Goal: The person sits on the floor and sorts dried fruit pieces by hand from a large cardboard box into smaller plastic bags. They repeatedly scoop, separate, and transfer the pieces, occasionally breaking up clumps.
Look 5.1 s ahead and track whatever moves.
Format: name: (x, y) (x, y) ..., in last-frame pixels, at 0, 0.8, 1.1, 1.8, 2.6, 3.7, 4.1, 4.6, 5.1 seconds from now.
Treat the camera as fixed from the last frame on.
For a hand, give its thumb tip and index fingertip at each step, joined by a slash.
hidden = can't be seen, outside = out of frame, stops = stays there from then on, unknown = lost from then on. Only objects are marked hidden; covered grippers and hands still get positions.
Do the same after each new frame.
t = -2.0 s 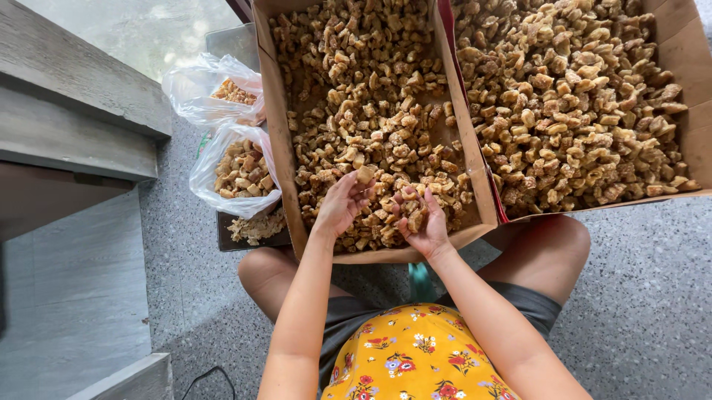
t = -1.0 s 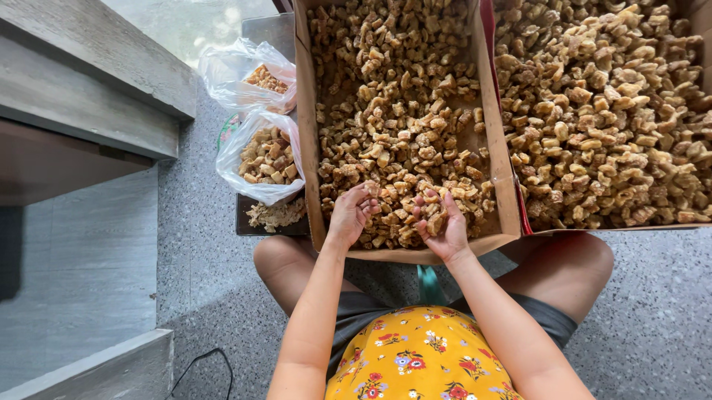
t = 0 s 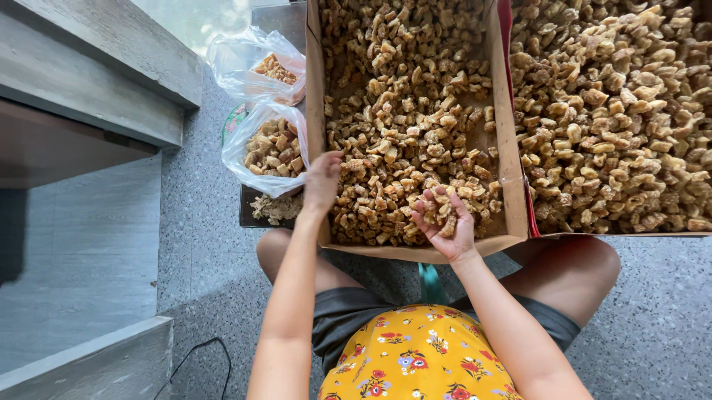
handful of dried fruit pieces: (441, 213) (419, 211) (425, 210) (433, 205) (429, 210) (620, 27) hidden hidden hidden
pale rectangular dried fruit piece: hidden hidden hidden hidden hidden hidden hidden (376, 163) (403, 191)
left hand: (339, 164)/(344, 147) (408, 203)/(411, 188) (410, 219)/(421, 190) (438, 221)/(440, 206) (425, 220)/(437, 201) (366, 214)/(366, 201) (372, 166)/(359, 155) (379, 169)/(369, 155) (393, 203)/(394, 187)
right hand: (454, 195)/(442, 190) (444, 191)/(418, 189) (448, 189)/(423, 183) (446, 188)/(420, 181) (446, 192)/(422, 184) outside/(660, 12) (454, 189)/(451, 185) (429, 218)/(427, 213) (415, 195)/(407, 184)

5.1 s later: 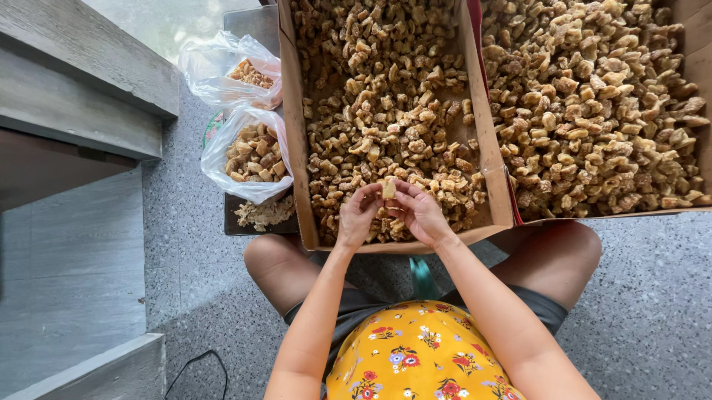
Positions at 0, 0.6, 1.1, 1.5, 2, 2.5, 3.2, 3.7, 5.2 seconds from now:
pale rounded dried fruit piece: hidden (437, 163) (439, 157) (376, 162) hidden hidden hidden hidden hidden
left hand: (380, 201)/(380, 185) (399, 185)/(396, 177) (441, 165)/(432, 149) (384, 176)/(372, 159) (256, 169)/(227, 160) (259, 200)/(252, 191) (378, 206)/(368, 171) (373, 201)/(373, 181) (376, 205)/(373, 190)
right hand: (401, 192)/(393, 182) (408, 197)/(401, 190) (421, 232)/(417, 228) (431, 220)/(427, 206) (438, 214)/(433, 202) (439, 213)/(436, 201) (432, 212)/(428, 200) (427, 179)/(419, 174) (452, 175)/(429, 185)

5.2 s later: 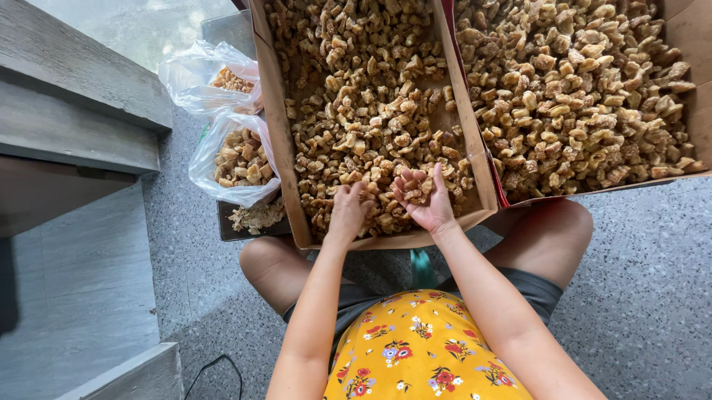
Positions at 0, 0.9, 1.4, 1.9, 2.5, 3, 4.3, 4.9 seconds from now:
handful of dried fruit pieces: (417, 188) (410, 198) (413, 198) (411, 193) (406, 195) (408, 195) (404, 196) (413, 193)
small clump of dried fruit: hidden hidden hidden (353, 191) (383, 190) (384, 185) hidden hidden
left hand: (370, 200)/(366, 185) (387, 194)/(409, 181) (351, 177)/(352, 159) (346, 193)/(349, 175) (382, 186)/(383, 180) (375, 188)/(382, 172) (377, 173)/(384, 169) (365, 209)/(360, 191)
right hand: (441, 163)/(419, 175) (426, 168)/(399, 166) (420, 171)/(408, 168) (422, 171)/(407, 163) (419, 172)/(400, 170) (424, 168)/(400, 169) (413, 178)/(404, 170) (427, 166)/(411, 168)

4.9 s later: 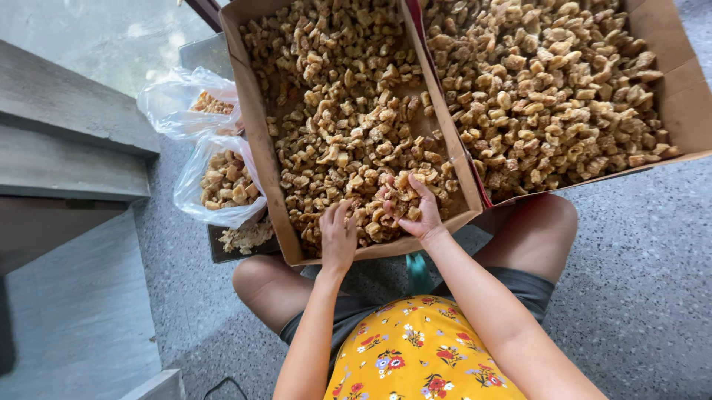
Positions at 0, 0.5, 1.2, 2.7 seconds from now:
handful of dried fruit pieces: (402, 199) (595, 63) hidden hidden
left hand: (355, 219)/(350, 201) (351, 219)/(350, 206) (410, 230)/(413, 194) (339, 194)/(343, 191)
right hand: (413, 172)/(398, 174) (666, 18)/(603, 39) (444, 155)/(437, 156) (402, 176)/(372, 184)

